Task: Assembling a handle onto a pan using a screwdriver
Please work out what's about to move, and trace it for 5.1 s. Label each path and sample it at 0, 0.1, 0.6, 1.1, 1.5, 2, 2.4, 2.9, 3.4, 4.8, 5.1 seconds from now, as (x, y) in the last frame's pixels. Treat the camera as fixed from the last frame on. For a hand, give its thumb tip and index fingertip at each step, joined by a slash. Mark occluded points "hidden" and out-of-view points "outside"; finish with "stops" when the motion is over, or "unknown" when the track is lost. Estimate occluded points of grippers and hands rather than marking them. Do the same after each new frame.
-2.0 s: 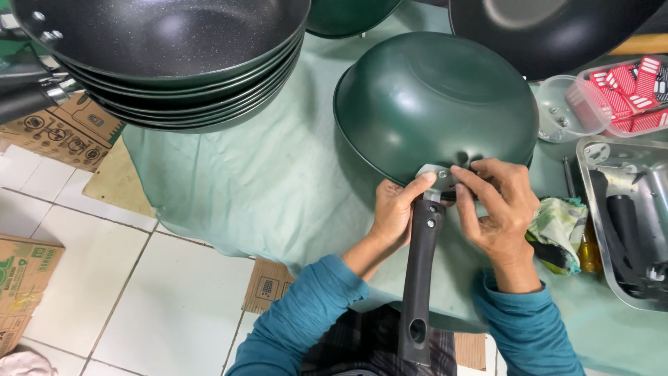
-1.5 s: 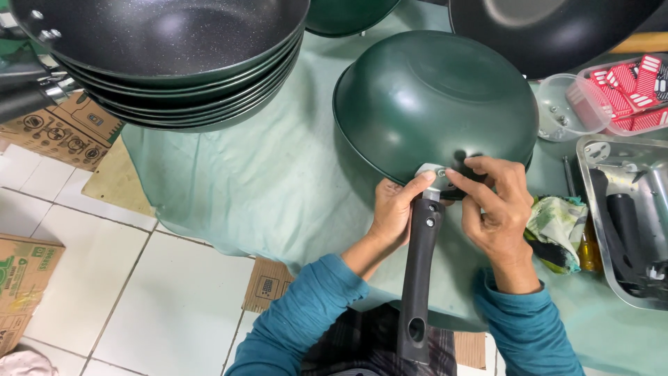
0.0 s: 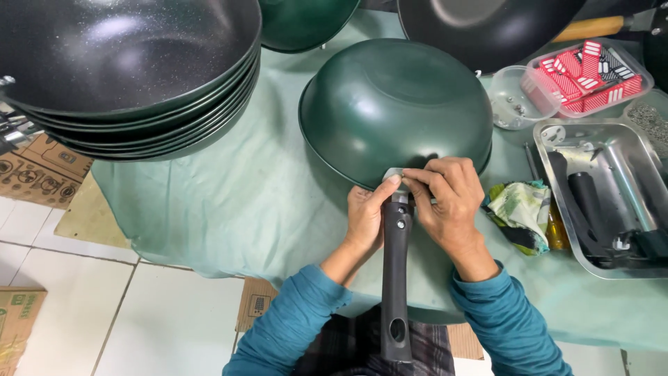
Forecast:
small silver screw: hidden hidden hidden hidden hidden (511, 112) (421, 218) hidden hidden (415, 181) (417, 182)
left hand: (399, 175)/(394, 167) (399, 176)/(393, 166) (394, 185)/(392, 175) (386, 185)/(386, 177) (389, 181)/(391, 175) (403, 181)/(405, 184) (402, 185)/(396, 174) (412, 176)/(405, 165) (411, 176)/(406, 165) (404, 179)/(396, 171) (404, 183)/(397, 177)
right hand: (406, 172)/(410, 171) (408, 173)/(410, 172) (538, 102)/(540, 97) (516, 105)/(524, 102) (514, 105)/(526, 101) (515, 117)/(515, 111) (427, 223)/(423, 215) (420, 188)/(421, 171) (419, 186)/(418, 162) (419, 193)/(423, 166) (423, 197)/(430, 166)

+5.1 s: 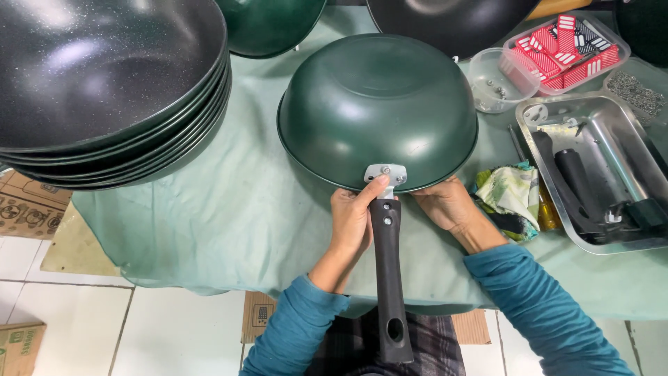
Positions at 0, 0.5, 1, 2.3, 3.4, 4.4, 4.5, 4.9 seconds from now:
small silver nut: hidden hidden hidden (474, 88) (395, 178) stops
right hand: (408, 193)/(412, 161) (437, 202)/(419, 196) (502, 88)/(497, 81) (483, 89)/(490, 84) (399, 184)/(395, 181) (401, 184)/(396, 179) (401, 185)/(403, 179) (422, 185)/(399, 181)

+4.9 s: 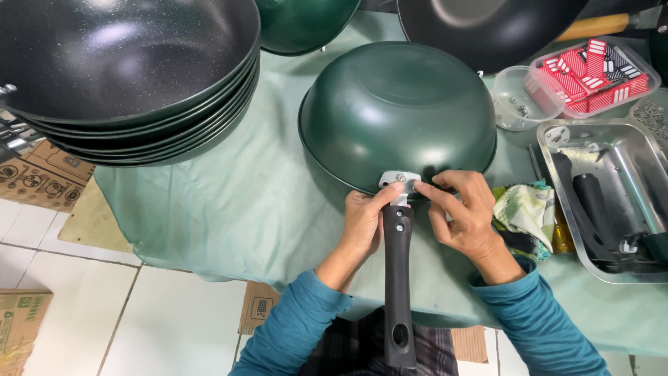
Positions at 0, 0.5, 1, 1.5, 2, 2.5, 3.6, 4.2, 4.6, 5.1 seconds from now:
black pan handle with metal bracket: (398, 270) (397, 270) (395, 269) (399, 271) (402, 269) (401, 264) (403, 256) (402, 255) (405, 253) (411, 258)
left hand: (404, 187)/(399, 182) (403, 187)/(399, 182) (402, 186)/(397, 182) (404, 187)/(398, 184) (404, 188)/(401, 188) (403, 183)/(395, 194) (393, 181)/(379, 197) (393, 180)/(376, 199) (398, 180)/(388, 196) (393, 178)/(397, 176)
right hand: (440, 192)/(418, 186) (456, 190)/(425, 193) (451, 189)/(420, 194) (421, 187)/(419, 185) (442, 174)/(443, 165) (528, 92)/(523, 88) (506, 95)/(503, 93) (507, 97)/(505, 92) (506, 101)/(507, 96) (525, 77)/(531, 74)

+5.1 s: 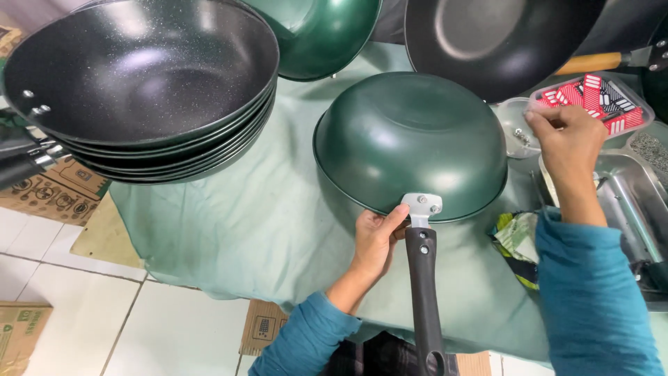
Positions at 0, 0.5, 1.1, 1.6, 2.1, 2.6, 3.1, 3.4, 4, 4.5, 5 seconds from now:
small silver screw: (525, 114) (450, 235) hidden hidden (411, 202) (411, 202) (408, 204) (402, 205) stops
left hand: (407, 207)/(409, 205) (409, 212)/(407, 198) (413, 210)/(407, 187) (410, 208)/(403, 183) (411, 206)/(405, 184) (412, 207)/(406, 185) (410, 208)/(408, 192) (402, 204)/(398, 189) (405, 210)/(399, 193) stops
right hand: (531, 114)/(536, 111) (461, 236)/(461, 233) (421, 204)/(424, 206) (432, 223)/(432, 225) (431, 247)/(431, 247) (433, 253)/(432, 253) (423, 217)/(423, 219) (440, 226)/(441, 228) (539, 125)/(532, 125) (514, 136)/(519, 131) (521, 124)/(517, 123)

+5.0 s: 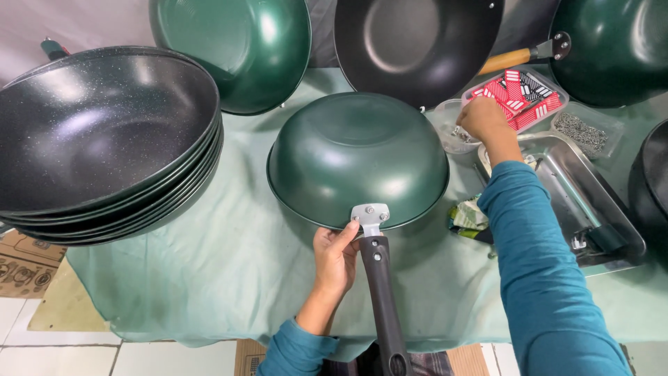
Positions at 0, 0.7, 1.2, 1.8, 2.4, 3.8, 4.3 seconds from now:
small silver nut: hidden hidden hidden hidden (414, 165) (342, 226) (347, 228)
right hand: (462, 122)/(459, 122) (457, 130)/(448, 132) (457, 135)/(451, 131) (454, 133)/(456, 131) (416, 171)/(417, 159) (347, 226)/(343, 230) (348, 224)/(352, 223)

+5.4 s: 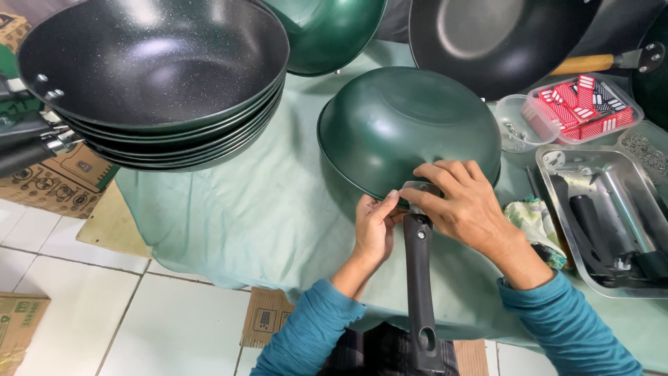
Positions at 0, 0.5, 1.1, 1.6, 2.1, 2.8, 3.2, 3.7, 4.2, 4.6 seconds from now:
black pan handle with metal bracket: (420, 275) (418, 276) (420, 276) (420, 275) (420, 277) (420, 278) (417, 276) (416, 271) (405, 265) (402, 276)
left hand: (396, 191)/(395, 182) (397, 193)/(396, 184) (398, 193)/(396, 185) (397, 192)/(395, 185) (397, 193)/(395, 186) (398, 195)/(397, 186) (395, 192)/(394, 185) (395, 189)/(392, 185) (387, 188)/(385, 184) (356, 223)/(312, 193)
right hand: (414, 190)/(406, 192) (410, 194)/(409, 193) (437, 190)/(417, 197) (450, 187)/(418, 198) (435, 192)/(411, 197) (411, 196)/(412, 190) (408, 192)/(411, 196) (487, 205)/(489, 199) (478, 199)/(483, 194) (476, 203)/(487, 198)

